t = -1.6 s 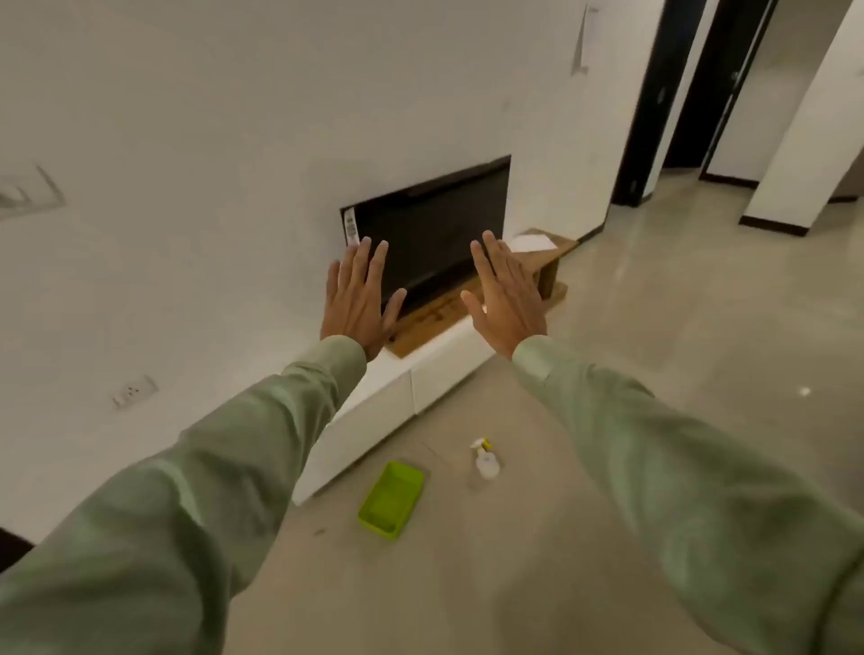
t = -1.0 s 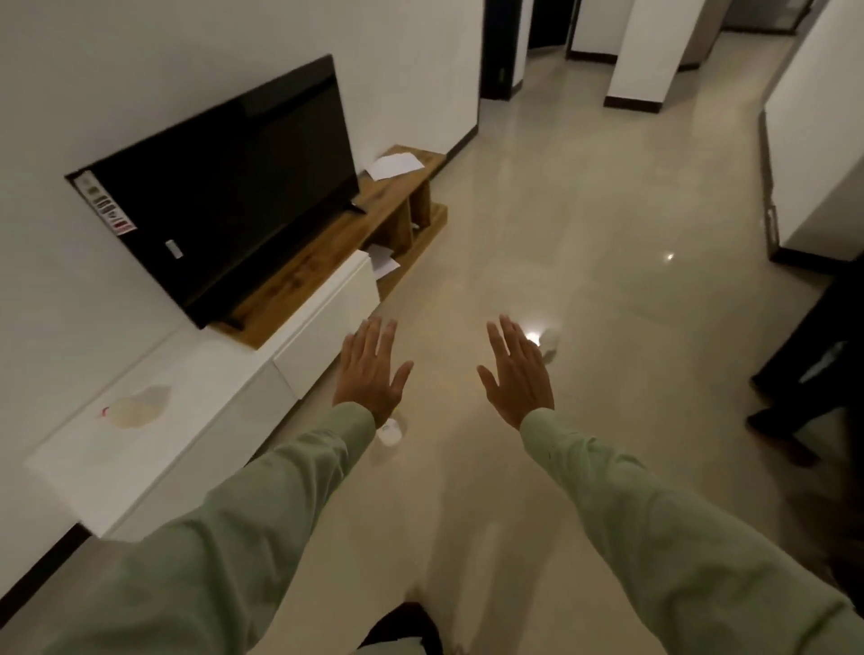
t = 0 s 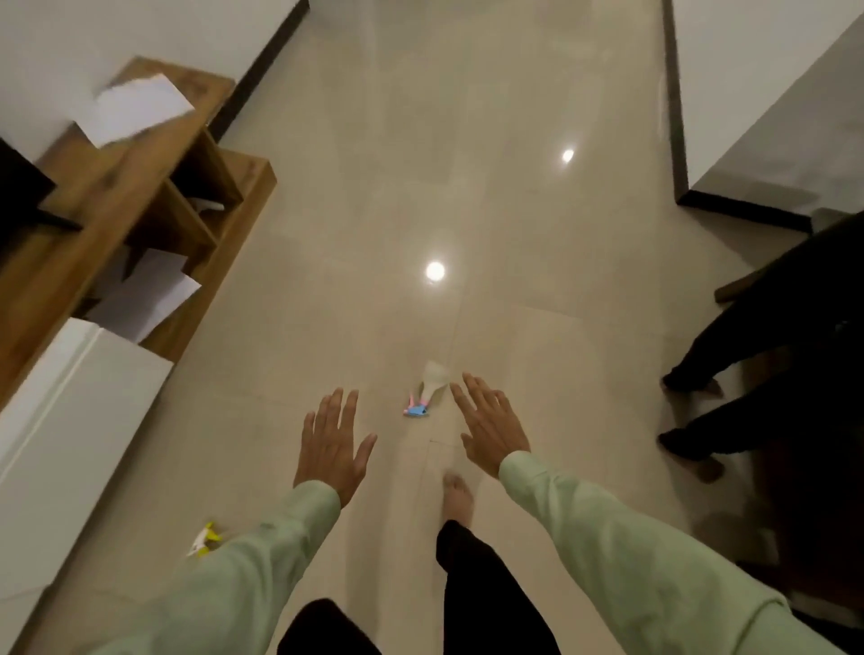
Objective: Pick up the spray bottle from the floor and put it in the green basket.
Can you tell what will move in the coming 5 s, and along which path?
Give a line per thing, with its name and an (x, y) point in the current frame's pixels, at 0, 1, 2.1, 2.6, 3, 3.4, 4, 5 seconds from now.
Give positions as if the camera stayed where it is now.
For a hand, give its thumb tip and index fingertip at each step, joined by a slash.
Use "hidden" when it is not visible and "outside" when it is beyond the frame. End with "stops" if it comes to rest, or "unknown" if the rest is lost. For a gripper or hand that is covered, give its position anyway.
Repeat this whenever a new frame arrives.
spray bottle with blue and pink head: (428, 390) (441, 387) (233, 599) outside outside outside outside outside
spray bottle with yellow and white head: (205, 543) (205, 543) (205, 543) (205, 543) (205, 543) (205, 543) (205, 543) (213, 571)
left hand: (370, 432)/(351, 392) (393, 400)/(383, 383) outside outside outside outside outside (154, 621)/(133, 610)
right hand: (467, 437)/(459, 385) (442, 395)/(436, 387) (230, 620)/(243, 589) outside outside outside outside (194, 591)/(213, 557)

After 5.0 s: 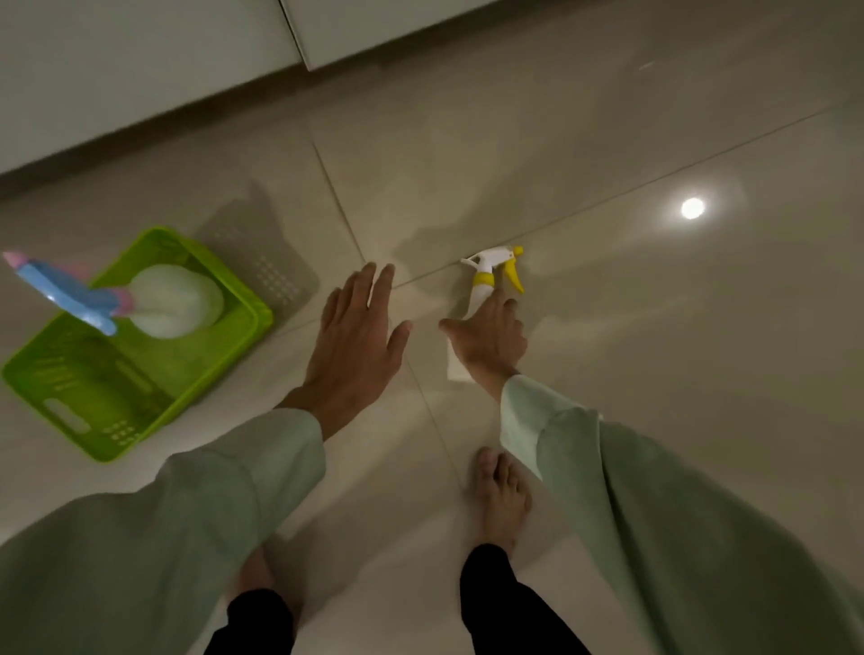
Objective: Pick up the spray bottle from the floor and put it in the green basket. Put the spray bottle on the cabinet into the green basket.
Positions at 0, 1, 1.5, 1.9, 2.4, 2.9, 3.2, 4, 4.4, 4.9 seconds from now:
spray bottle with yellow and white head: (475, 321) outside (47, 382) (69, 367) stops
spray bottle with white head and red collar: hidden hidden hidden hidden hidden hidden hidden hidden outside (22, 407)
left hand: (405, 320)/(385, 265) outside outside outside unknown
right hand: (439, 322)/(488, 303) outside (55, 394)/(25, 370) (84, 394)/(54, 342) outside unknown

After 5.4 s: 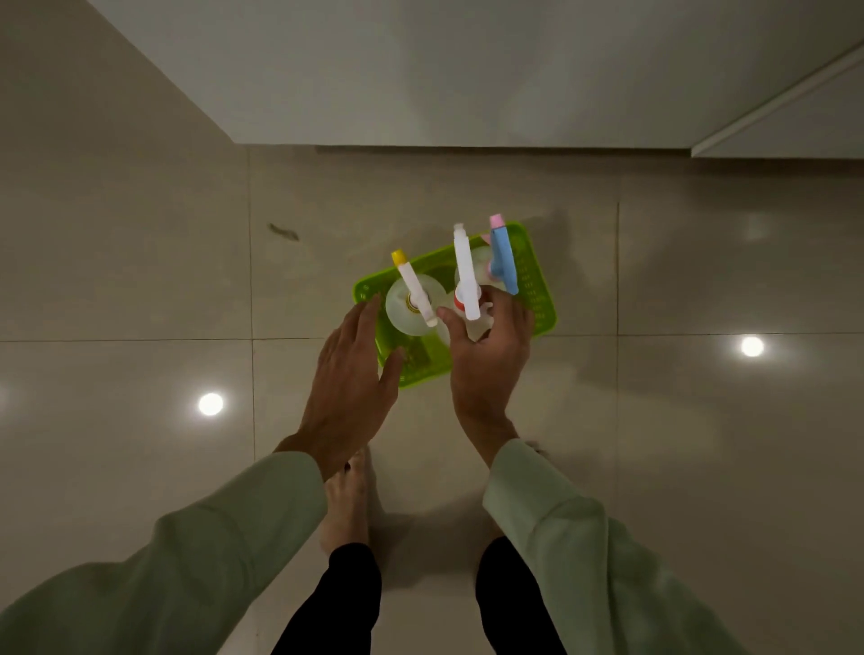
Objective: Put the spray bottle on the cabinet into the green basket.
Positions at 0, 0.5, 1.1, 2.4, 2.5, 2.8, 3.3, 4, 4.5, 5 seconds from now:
spray bottle with yellow and white head: (416, 303) (401, 305) (401, 297) (399, 298) (400, 298) (398, 301) (399, 300) (403, 296) (403, 299) (401, 304)
spray bottle with white head and red collar: (466, 305) (459, 329) (462, 321) stops
left hand: (401, 348)/(376, 297) (406, 323)/(383, 274) (415, 285)/(384, 276) (417, 294)/(392, 299) (415, 295)/(392, 303) (408, 291)/(392, 307) (401, 301)/(381, 306) (398, 271)/(401, 294) (407, 273)/(403, 298) (370, 332)/(336, 324)
right hand: (439, 310)/(474, 299) (444, 344)/(467, 330) (526, 333)/(529, 281) (500, 298)/(517, 285) (464, 322)/(486, 313) (468, 321)/(468, 297) (452, 334)/(473, 309) (504, 249)/(509, 260) (488, 257)/(511, 252) (546, 299)/(568, 276)

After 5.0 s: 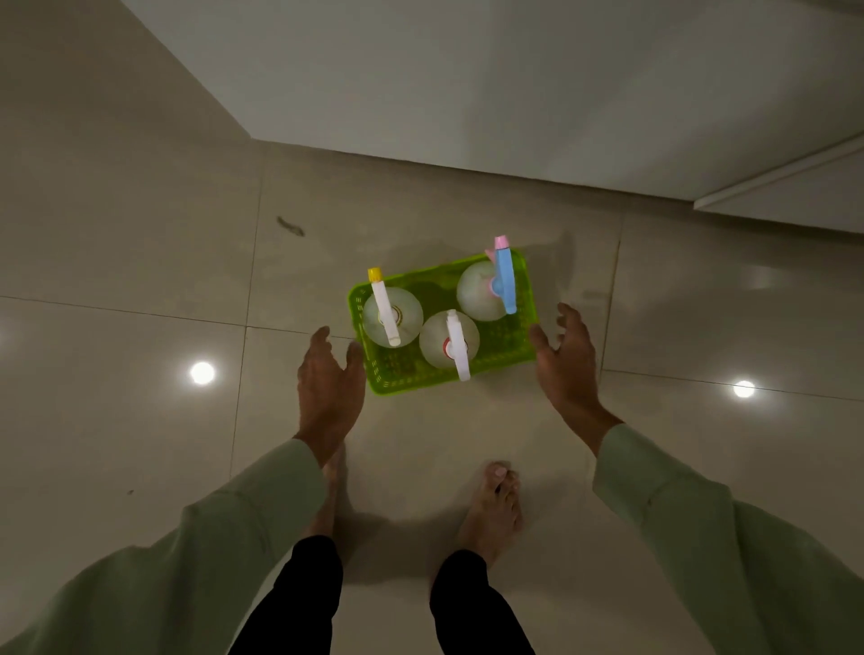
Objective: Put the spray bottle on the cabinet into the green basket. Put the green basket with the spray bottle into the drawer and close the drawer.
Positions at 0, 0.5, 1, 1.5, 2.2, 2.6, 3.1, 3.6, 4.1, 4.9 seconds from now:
spray bottle with blue and pink head: (489, 289) (490, 288) (634, 188) hidden outside outside stops
spray bottle with yellow and white head: (391, 316) (387, 314) (360, 223) hidden outside outside stops
spray bottle with white head and red collar: (450, 342) (452, 342) (549, 317) hidden outside outside stops
green plastic basket: (444, 321) (444, 322) (519, 271) hidden outside outside stops
white drawer: (486, 84) (486, 84) (486, 84) (486, 84) (486, 84) (486, 84) (486, 84) (489, 126) (589, 8) (542, 281)
left hand: (357, 340)/(327, 327) (362, 354)/(361, 323) (278, 327)/(271, 235) unknown
right hand: (533, 329)/(558, 309) (541, 334)/(526, 326) (764, 312)/(720, 297) unknown

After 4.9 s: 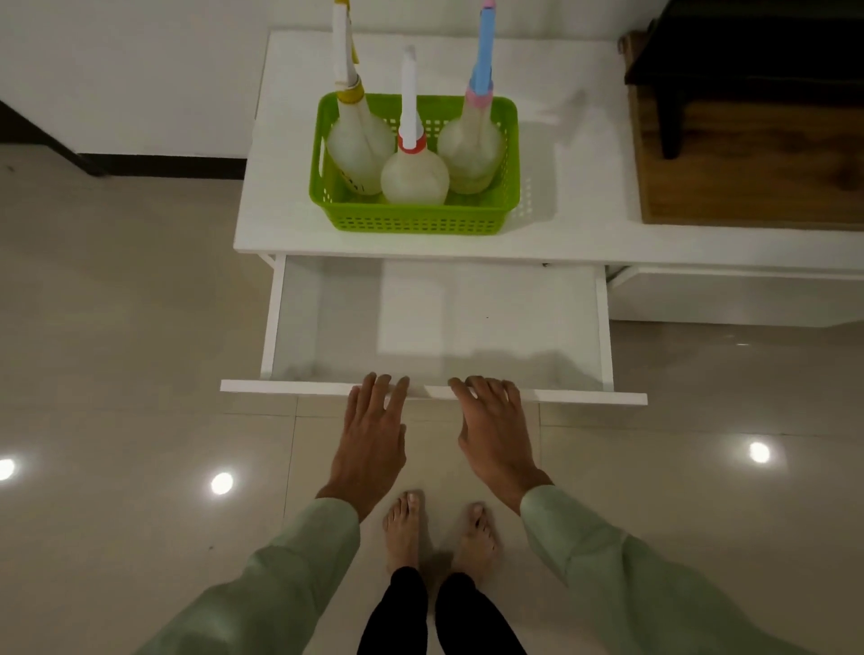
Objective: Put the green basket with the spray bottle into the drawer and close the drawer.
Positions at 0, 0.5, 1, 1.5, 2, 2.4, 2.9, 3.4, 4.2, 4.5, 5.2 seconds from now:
spray bottle with blue and pink head: (473, 138) (473, 138) (473, 138) (473, 144) (498, 249) (489, 335) (474, 336) (473, 354) (473, 345) (473, 326) hidden
spray bottle with yellow and white head: (359, 136) (359, 136) (359, 136) (360, 145) (365, 251) (375, 334) (390, 336) (395, 352) (395, 344) (395, 326) hidden
spray bottle with white head and red collar: (414, 170) (414, 170) (414, 170) (416, 175) (429, 293) (432, 379) (432, 366) (433, 384) (434, 376) (434, 356) (434, 272)
green plastic basket: (416, 165) (416, 165) (416, 165) (417, 173) (431, 278) (434, 363) (433, 356) (433, 373) (435, 363) (435, 344) (460, 277)
white drawer: (435, 371) (429, 408) (427, 411) (427, 411) (427, 411) (427, 411) (427, 411) (427, 411) (431, 423) (432, 401) (434, 295)
left hand: (398, 419)/(399, 372) (392, 462)/(397, 426) (333, 174)/(298, 158) (318, 188)/(317, 153) (311, 304)/(320, 254) (336, 387)/(343, 351) (364, 371)/(364, 357) (372, 380)/(366, 371) (410, 465)/(411, 444) (412, 426)/(411, 399) (422, 299)/(415, 238)
right hand: (475, 425)/(456, 387) (458, 453)/(447, 428) (495, 180)/(528, 160) (508, 181)/(505, 157) (543, 309)/(528, 267) (536, 393)/(524, 354) (511, 374)/(502, 354) (499, 376)/(499, 367) (477, 459)/(459, 441) (490, 440)/(467, 417) (478, 309)/(468, 236)

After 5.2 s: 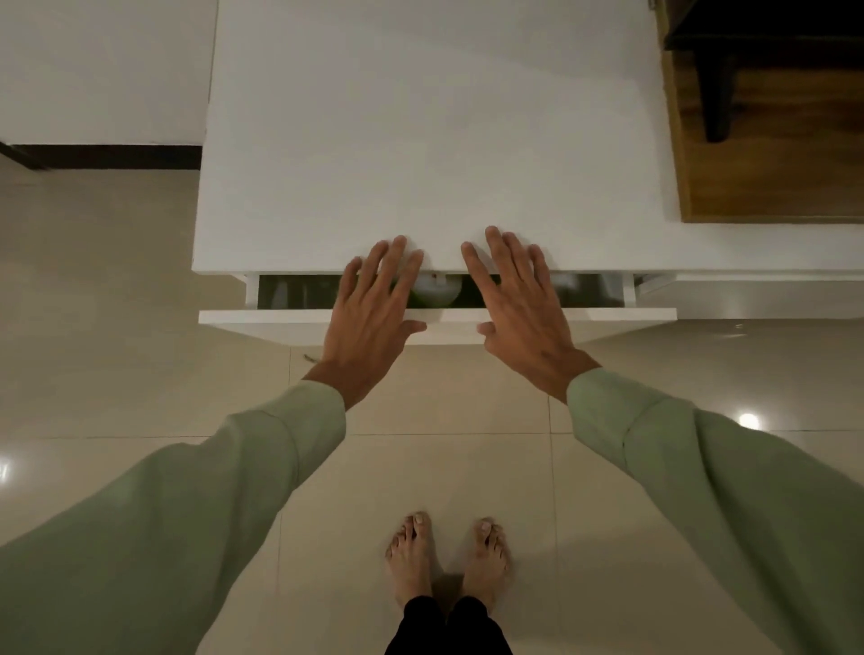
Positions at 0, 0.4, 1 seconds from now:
white drawer: (437, 320) (435, 291) (434, 294)
left hand: (423, 324)/(412, 252) (411, 277)/(412, 256) (408, 298)/(419, 254)
right hand: (488, 330)/(476, 246) (512, 284)/(484, 249) (488, 314)/(468, 251)

